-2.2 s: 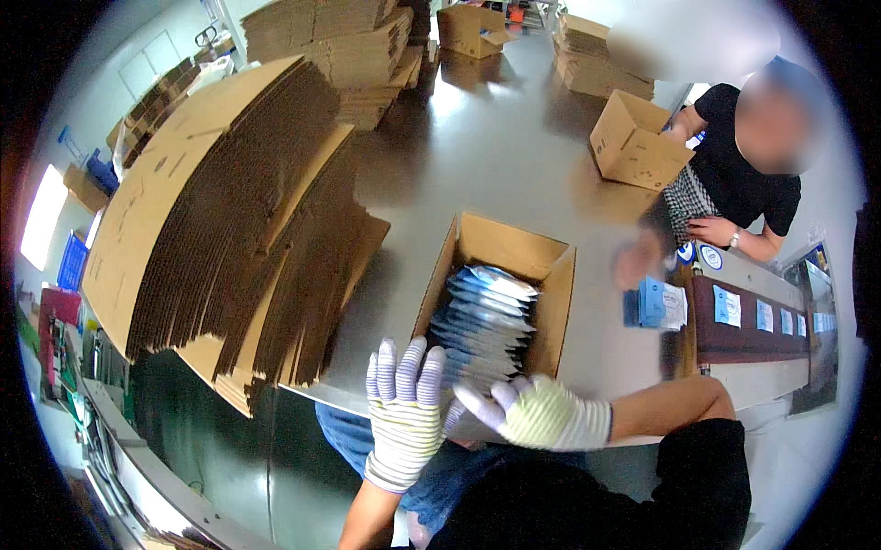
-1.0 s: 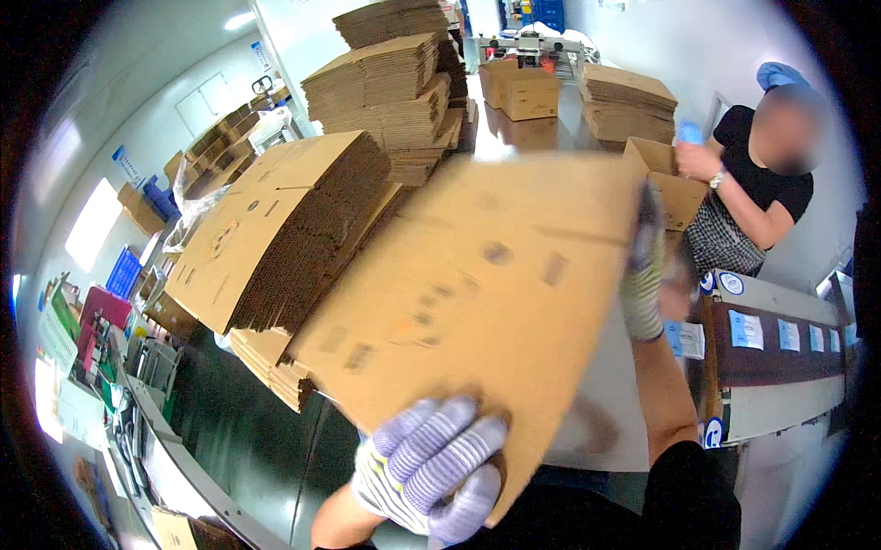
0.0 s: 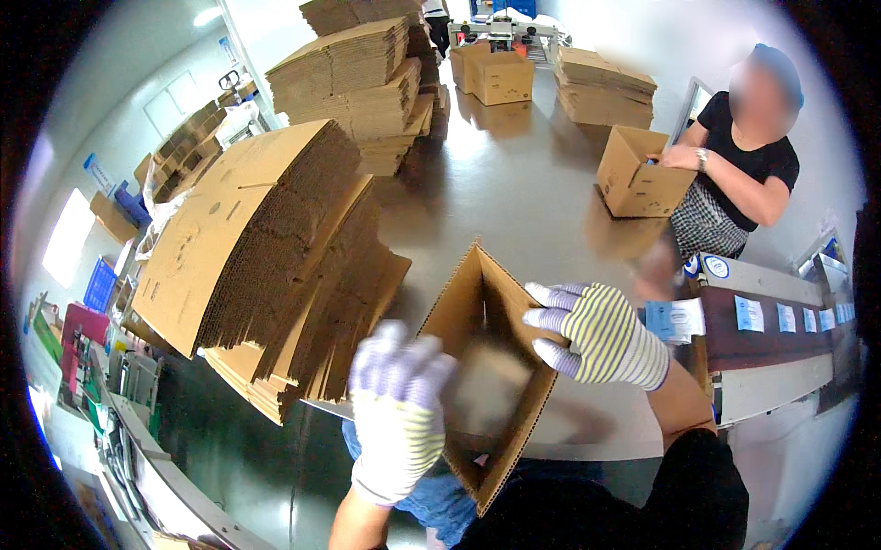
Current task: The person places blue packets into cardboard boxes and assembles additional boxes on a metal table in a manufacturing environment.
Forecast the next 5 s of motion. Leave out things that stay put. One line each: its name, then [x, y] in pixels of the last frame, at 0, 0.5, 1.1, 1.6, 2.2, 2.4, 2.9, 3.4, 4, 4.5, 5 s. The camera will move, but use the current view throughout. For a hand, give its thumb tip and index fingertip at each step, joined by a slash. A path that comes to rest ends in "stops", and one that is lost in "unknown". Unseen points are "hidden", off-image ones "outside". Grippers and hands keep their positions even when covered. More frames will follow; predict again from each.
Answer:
folding cardboard box: [485, 371] [466, 390] [430, 317] [463, 355] [479, 352] [486, 355] [493, 356] [490, 349] [487, 337] [484, 339] [481, 341]
left hand: [429, 392]/[440, 362] [445, 388]/[455, 388] [367, 392]/[379, 378] [385, 421]/[360, 399] [450, 418]/[437, 417] [443, 421]/[436, 419] [438, 424]/[435, 415] [436, 431]/[432, 417] [436, 434]/[427, 414] [439, 432]/[433, 412] [443, 431]/[435, 413]
right hand: [544, 342]/[535, 311] [494, 362]/[491, 350] [549, 303]/[561, 264] [488, 406]/[516, 373] [514, 315]/[505, 309] [512, 313]/[502, 310] [511, 311]/[502, 308] [508, 311]/[499, 311] stops

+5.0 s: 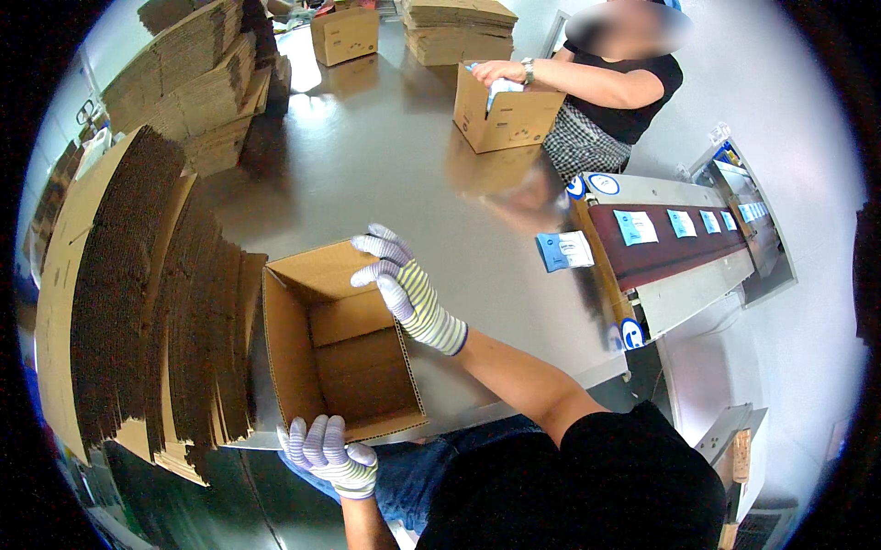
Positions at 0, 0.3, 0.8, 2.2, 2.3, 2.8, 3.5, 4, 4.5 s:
folding cardboard box: [341, 341] [342, 341] [343, 339] [336, 333] [337, 333] [335, 335] [375, 341] [362, 337] [366, 342]
bunch of blue packets: [564, 250] [564, 250] [564, 250] [564, 250] [565, 244] [505, 331] [376, 401] [379, 333] [379, 333]
left hand: [353, 441]/[337, 422] [352, 440]/[338, 422] [361, 433]/[332, 422] [381, 422]/[347, 431] [381, 421]/[348, 430] [390, 424]/[356, 431] [443, 448]/[436, 440] [445, 443]/[438, 440] [422, 442]/[420, 435]
right hand: [372, 278]/[361, 282] [374, 278]/[361, 282] [372, 277]/[357, 281] [585, 229]/[566, 212] [578, 235]/[561, 223] [515, 340]/[513, 317] [408, 379]/[386, 347] [434, 425]/[395, 406] [579, 233]/[576, 211]

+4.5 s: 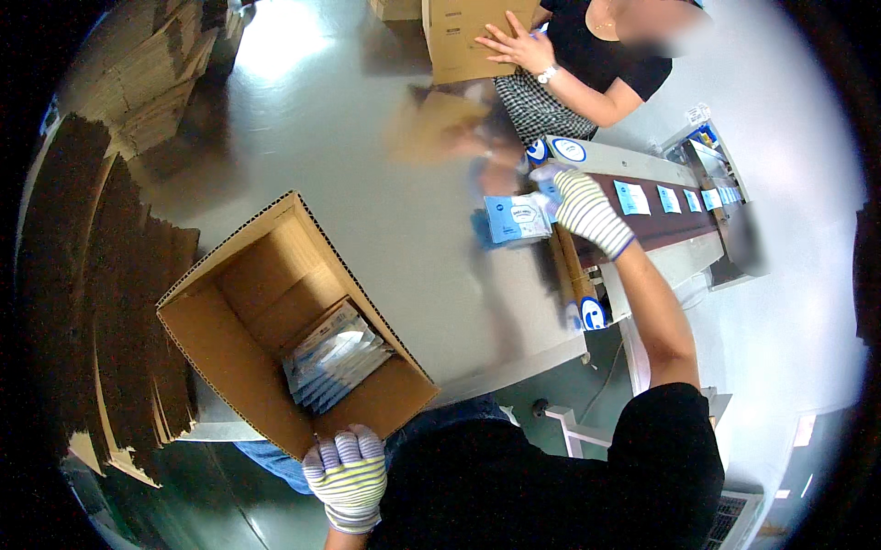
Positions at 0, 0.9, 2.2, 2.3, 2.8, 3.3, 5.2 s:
folding cardboard box: [293, 327] [279, 319] [260, 364] [263, 349] [298, 307] [297, 306] [155, 406]
bunch of blue packets: [518, 217] [522, 218] [340, 359] stops
left hand: [359, 437]/[356, 431] [360, 441]/[354, 433] [376, 437]/[371, 432] [368, 433]/[364, 428] [357, 430]/[348, 419] [354, 434]/[349, 422] [307, 440]/[265, 424]
right hand: [539, 203]/[538, 178] [529, 219]/[514, 196] [456, 213]/[456, 145] [531, 170]/[537, 132] [614, 185]/[616, 176] [610, 202]/[603, 183] [361, 436]/[314, 409]

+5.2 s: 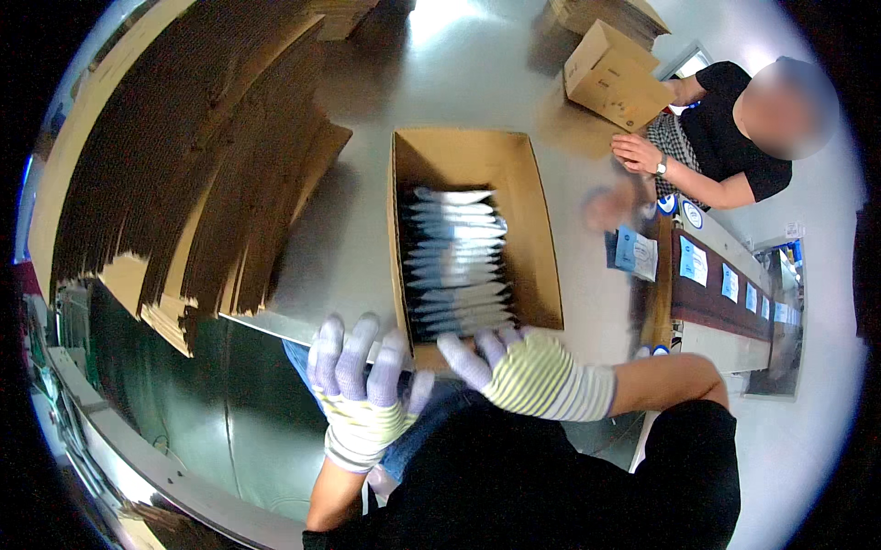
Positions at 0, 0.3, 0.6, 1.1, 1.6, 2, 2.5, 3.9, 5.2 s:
folding cardboard box: [472, 245] [499, 45] outside outside outside outside outside hidden hidden
folding cardboard box: hidden [112, 80] [112, 80] [92, 96] [534, 201] [417, 246] [432, 308] [401, 271] [390, 237]
left hand: [420, 366]/[397, 334] [254, 351]/[225, 329] unknown
right hand: [477, 380]/[448, 338] [479, 82]/[466, 37] [421, 200]/[405, 161] [459, 232]/[451, 188] [754, 136]/[709, 74] [603, 179]/[599, 160] [525, 319]/[511, 282] [446, 350]/[476, 308] outside

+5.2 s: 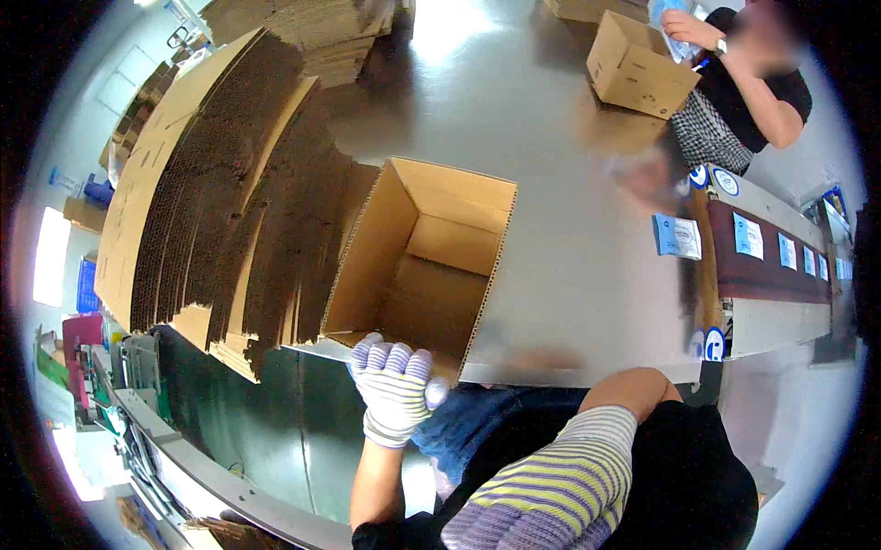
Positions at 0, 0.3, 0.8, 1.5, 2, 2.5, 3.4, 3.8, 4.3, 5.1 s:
folding cardboard box: [420, 264] [422, 262] [418, 263] [395, 250] [392, 249] [391, 250] [391, 249] [391, 248] [393, 247] [399, 251]
left hand: [452, 375]/[425, 356] [453, 373]/[428, 357] [450, 369]/[433, 341] [421, 345]/[397, 345] [433, 351]/[395, 342] stops
right hand: outside outside [510, 534]/[448, 479] [422, 369]/[450, 344] [421, 367]/[451, 346] [420, 366]/[451, 345] [422, 366]/[452, 344] [422, 367]/[449, 344] [423, 364]/[447, 343] [686, 207]/[689, 192]

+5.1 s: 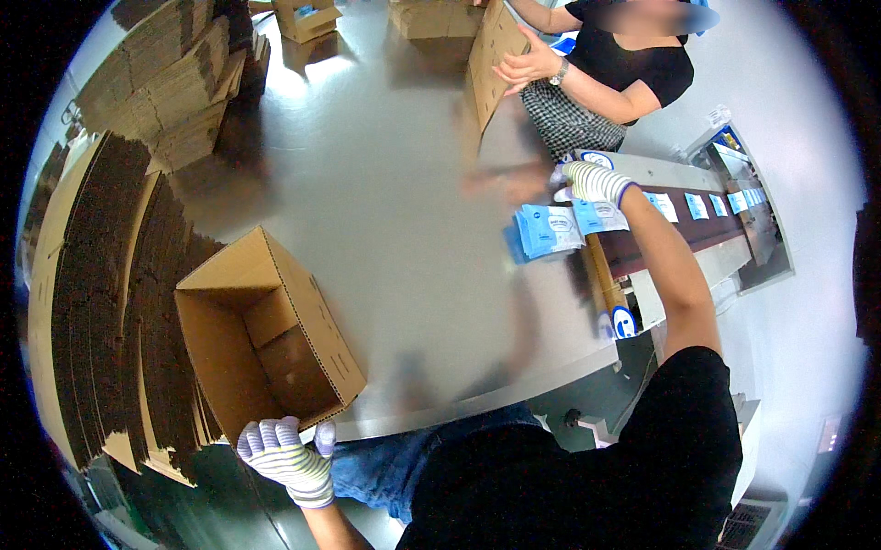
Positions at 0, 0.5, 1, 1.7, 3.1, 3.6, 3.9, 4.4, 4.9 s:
folding cardboard box: [267, 334] [268, 328] [282, 348] [283, 362] [281, 354] [282, 351] stops
bunch of blue packets: [549, 230] [549, 252] [423, 378] [321, 391] stops
bunch of blue packets: hidden hidden hidden [551, 232] [551, 232] [507, 292] [443, 376] [314, 383] [314, 383]
left hand: [327, 417]/[293, 424] [330, 414]/[306, 417] [371, 438]/[351, 431] [387, 443]/[375, 439] [374, 432]/[349, 428] [378, 433]/[360, 425] [380, 438]/[371, 428] [396, 437]/[384, 433] [372, 423]/[349, 416]
right hand: [560, 200]/[561, 183] [557, 254]/[555, 228] [432, 422]/[386, 370] [371, 436]/[339, 402] [583, 208]/[567, 193] [534, 316]/[528, 270] [414, 397]/[370, 353] [323, 436]/[284, 412] [508, 273]/[500, 241]

